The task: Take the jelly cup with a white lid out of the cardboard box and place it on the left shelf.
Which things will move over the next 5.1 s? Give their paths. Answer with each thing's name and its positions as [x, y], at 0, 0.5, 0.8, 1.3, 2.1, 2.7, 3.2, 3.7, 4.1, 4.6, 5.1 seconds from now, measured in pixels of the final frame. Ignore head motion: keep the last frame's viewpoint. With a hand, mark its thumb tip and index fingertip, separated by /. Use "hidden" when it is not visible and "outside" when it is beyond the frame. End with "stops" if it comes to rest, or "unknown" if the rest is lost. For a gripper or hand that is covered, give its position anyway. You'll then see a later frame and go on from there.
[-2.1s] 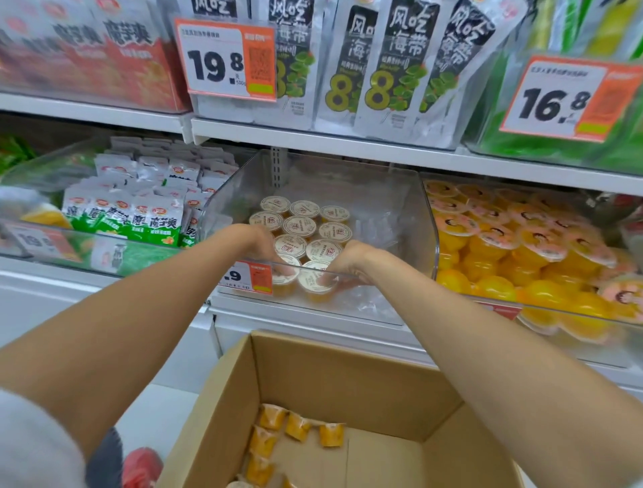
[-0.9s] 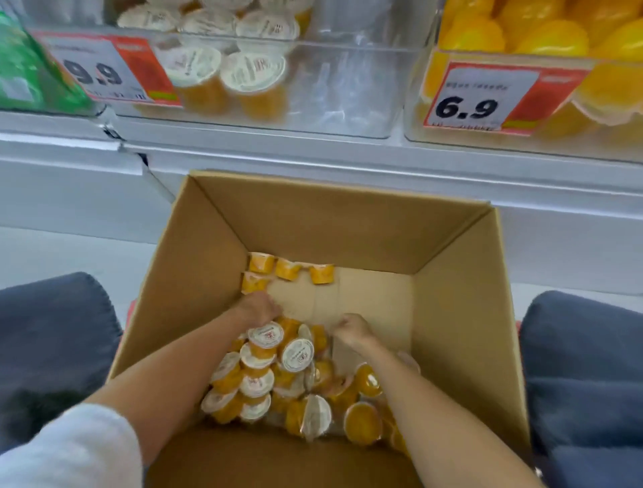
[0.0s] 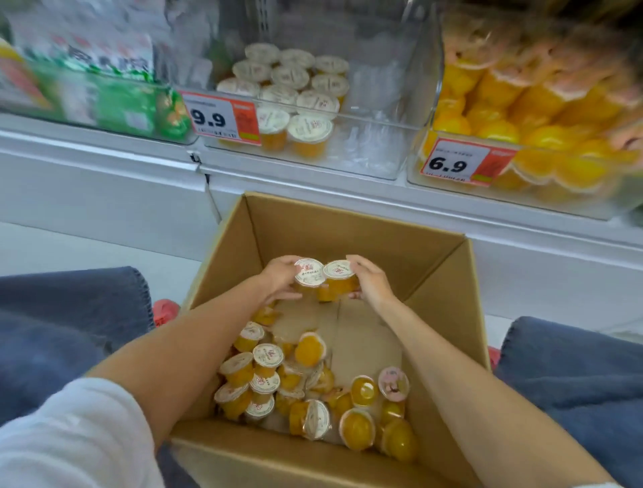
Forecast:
orange jelly cup with white lid: [308, 276] [267, 104] [262, 45] [263, 47] [260, 32] stops
orange jelly cup with white lid: [341, 277] [321, 99] [319, 52] [301, 57] [297, 44] stops
orange jelly cup with white lid: [266, 295] [266, 295] [266, 295] [266, 295] [266, 295] [266, 295] [271, 296] [277, 296] [306, 252] [268, 56] [257, 58]
orange jelly cup with white lid: hidden [310, 324] [310, 324] [310, 324] [310, 324] [310, 324] [310, 319] [320, 311] [342, 252] [330, 62] [331, 59]
left hand: [299, 270]/[303, 262] [254, 79]/[255, 71] [288, 46]/[250, 22] [241, 72]/[249, 35] [258, 70]/[255, 48] [277, 260]/[274, 259] [282, 302]/[266, 280] [280, 297]/[279, 295] [317, 264]/[303, 231] [289, 63]/[263, 43] [270, 72]/[249, 48]
right hand: [349, 267]/[344, 260] [299, 97]/[334, 73] [300, 52]/[337, 29] [308, 62]/[311, 48] [306, 71]/[315, 44] [349, 281]/[343, 278] [300, 324]/[315, 317] [319, 315]/[319, 305] [341, 267]/[336, 247] [331, 78]/[325, 45] [326, 67]/[330, 49]

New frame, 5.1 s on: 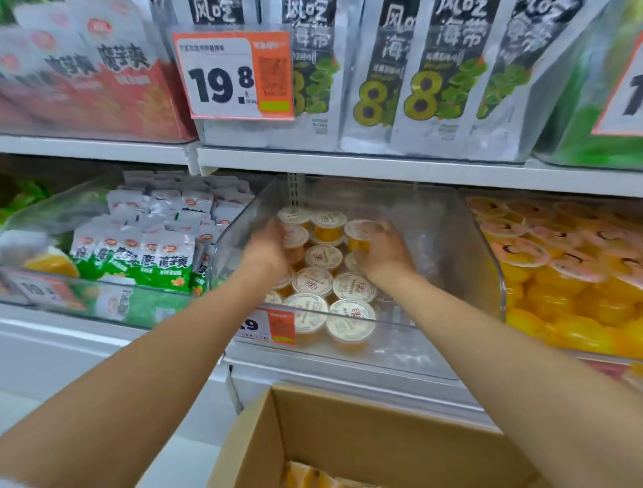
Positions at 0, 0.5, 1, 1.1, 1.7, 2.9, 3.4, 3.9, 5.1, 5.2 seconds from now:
orange jelly cup with white lid: [295, 475] [295, 475] [295, 475] [295, 475] [303, 478] [332, 429] [331, 247] [324, 244] hidden hidden
orange jelly cup with white lid: outside outside outside outside outside [389, 459] [374, 247] [363, 248] hidden hidden
left hand: [304, 255]/[284, 234] [273, 249]/[280, 240] [311, 296]/[302, 306] [323, 352]/[314, 361] [306, 487]/[290, 450] [355, 476]/[333, 408] [363, 264]/[330, 240] [334, 250]/[332, 236] outside outside
right hand: [359, 247]/[361, 229] [364, 251]/[364, 219] [366, 290]/[357, 284] [368, 348]/[360, 341] outside/[377, 474] outside/[391, 447] [360, 266]/[377, 243] [355, 262]/[368, 243] outside outside

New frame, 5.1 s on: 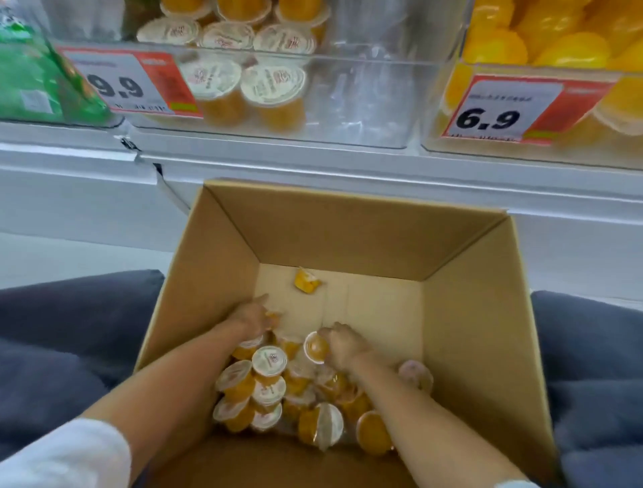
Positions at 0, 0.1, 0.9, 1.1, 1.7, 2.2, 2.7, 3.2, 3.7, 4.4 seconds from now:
orange jelly cup with white lid: [269, 317] [272, 314] [286, 259] [255, 204] [169, 8] [152, 5] outside stops
orange jelly cup with white lid: [318, 346] [316, 346] [329, 267] [313, 223] [222, 4] [205, 5] stops
orange jelly cup with white lid: [247, 345] [247, 345] [247, 345] [247, 345] [247, 345] [247, 345] [247, 345] [262, 334] [261, 330] [157, 55]
orange jelly cup with white lid: hidden hidden hidden hidden hidden hidden hidden [311, 363] [298, 336] [284, 61]
left hand: [275, 321]/[264, 296] [286, 323]/[269, 306] [301, 280]/[280, 230] [279, 235]/[269, 198] [186, 40]/outside [153, 24]/[162, 9] [240, 236]/[234, 232] [266, 345]/[258, 320] [269, 344]/[255, 319] [219, 77]/[173, 13]
right hand: [324, 358]/[319, 335] [322, 364]/[313, 331] [321, 288]/[326, 235] [301, 249]/[308, 206] [220, 29]/outside [215, 22]/outside [300, 249]/[292, 248] [304, 349]/[306, 350] [292, 342]/[301, 330] [272, 110]/[295, 52]

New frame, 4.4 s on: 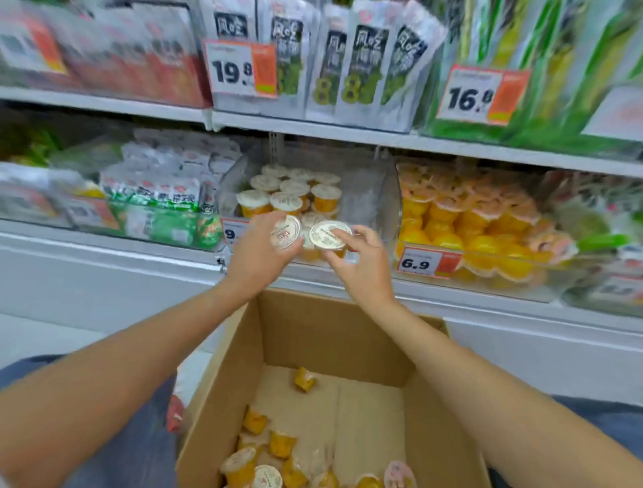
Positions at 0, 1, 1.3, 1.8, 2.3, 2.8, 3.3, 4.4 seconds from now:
orange jelly cup with white lid: [284, 232] [261, 205] [265, 202] [261, 207] [252, 209] [242, 211] stops
orange jelly cup with white lid: [330, 237] [318, 208] stops
orange jelly cup with white lid: [255, 421] [255, 421] [255, 421] [255, 421] [255, 421] [255, 421] [262, 410] [299, 352]
orange jelly cup with white lid: hidden hidden hidden hidden hidden [295, 469] [295, 469] [326, 356]
left hand: [303, 240]/[287, 217] [277, 205]/[255, 187] [275, 217]/[251, 192] [283, 221]/[250, 207] [271, 213]/[261, 205] [293, 328]/[291, 327] [275, 420]/[259, 400] [315, 355]/[304, 342]
right hand: [323, 254]/[332, 234] [306, 214]/[315, 203] [305, 213]/[316, 202] [305, 214]/[316, 202] [307, 213]/[313, 203] [327, 320]/[322, 318] [300, 466]/[310, 460] [322, 375]/[324, 344]

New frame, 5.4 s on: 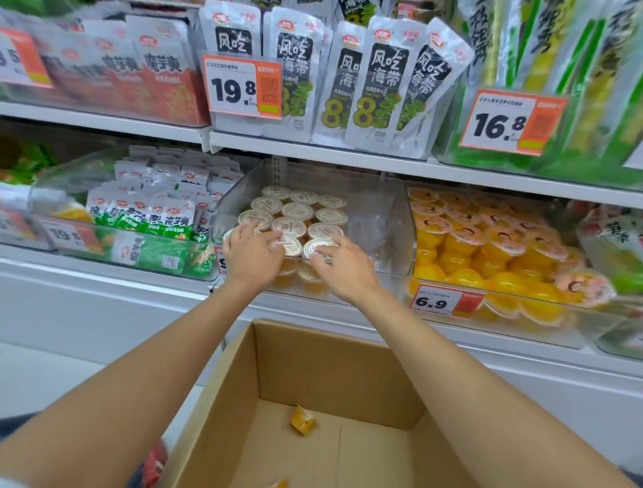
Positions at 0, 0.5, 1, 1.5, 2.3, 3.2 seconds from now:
orange jelly cup with white lid: outside outside outside [251, 485] [286, 472] [278, 218]
orange jelly cup with white lid: outside outside outside outside [324, 487] [320, 230]
left hand: [279, 244]/[278, 231] [282, 246]/[284, 252] [292, 342]/[292, 348] [260, 478]/[261, 479] [290, 487]/[289, 468] [293, 233]/[280, 212]
right hand: [312, 254]/[317, 247] [314, 254]/[308, 248] [323, 367]/[315, 368] outside outside/[324, 480] [310, 244]/[325, 217]

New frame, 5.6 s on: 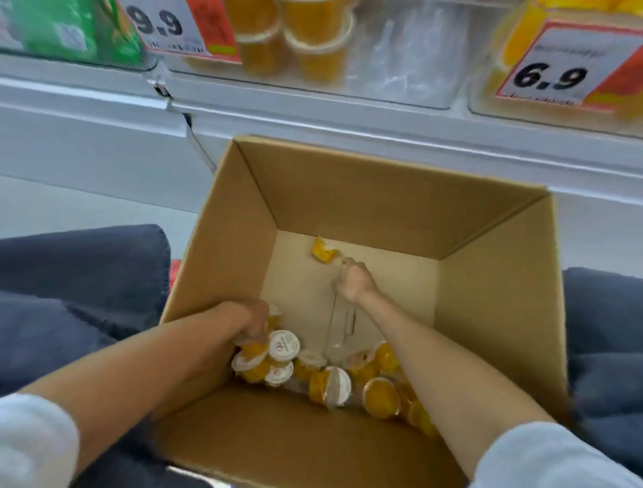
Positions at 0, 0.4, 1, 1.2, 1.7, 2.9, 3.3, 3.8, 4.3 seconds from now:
orange jelly cup with white lid: hidden [265, 313] [297, 247] [297, 195] outside outside outside hidden hidden
orange jelly cup with white lid: [325, 251] [320, 248] [333, 249] [343, 214] outside outside outside hidden hidden
orange jelly cup with white lid: [283, 346] [283, 346] [283, 346] [283, 346] [283, 346] [283, 346] [283, 346] [288, 343] [295, 331]
right hand: [336, 284]/[342, 263] [317, 258]/[322, 251] [328, 260]/[332, 247] [335, 231]/[338, 211] outside outside [334, 248]/[324, 247] [310, 396]/[332, 372] [330, 392]/[339, 369]

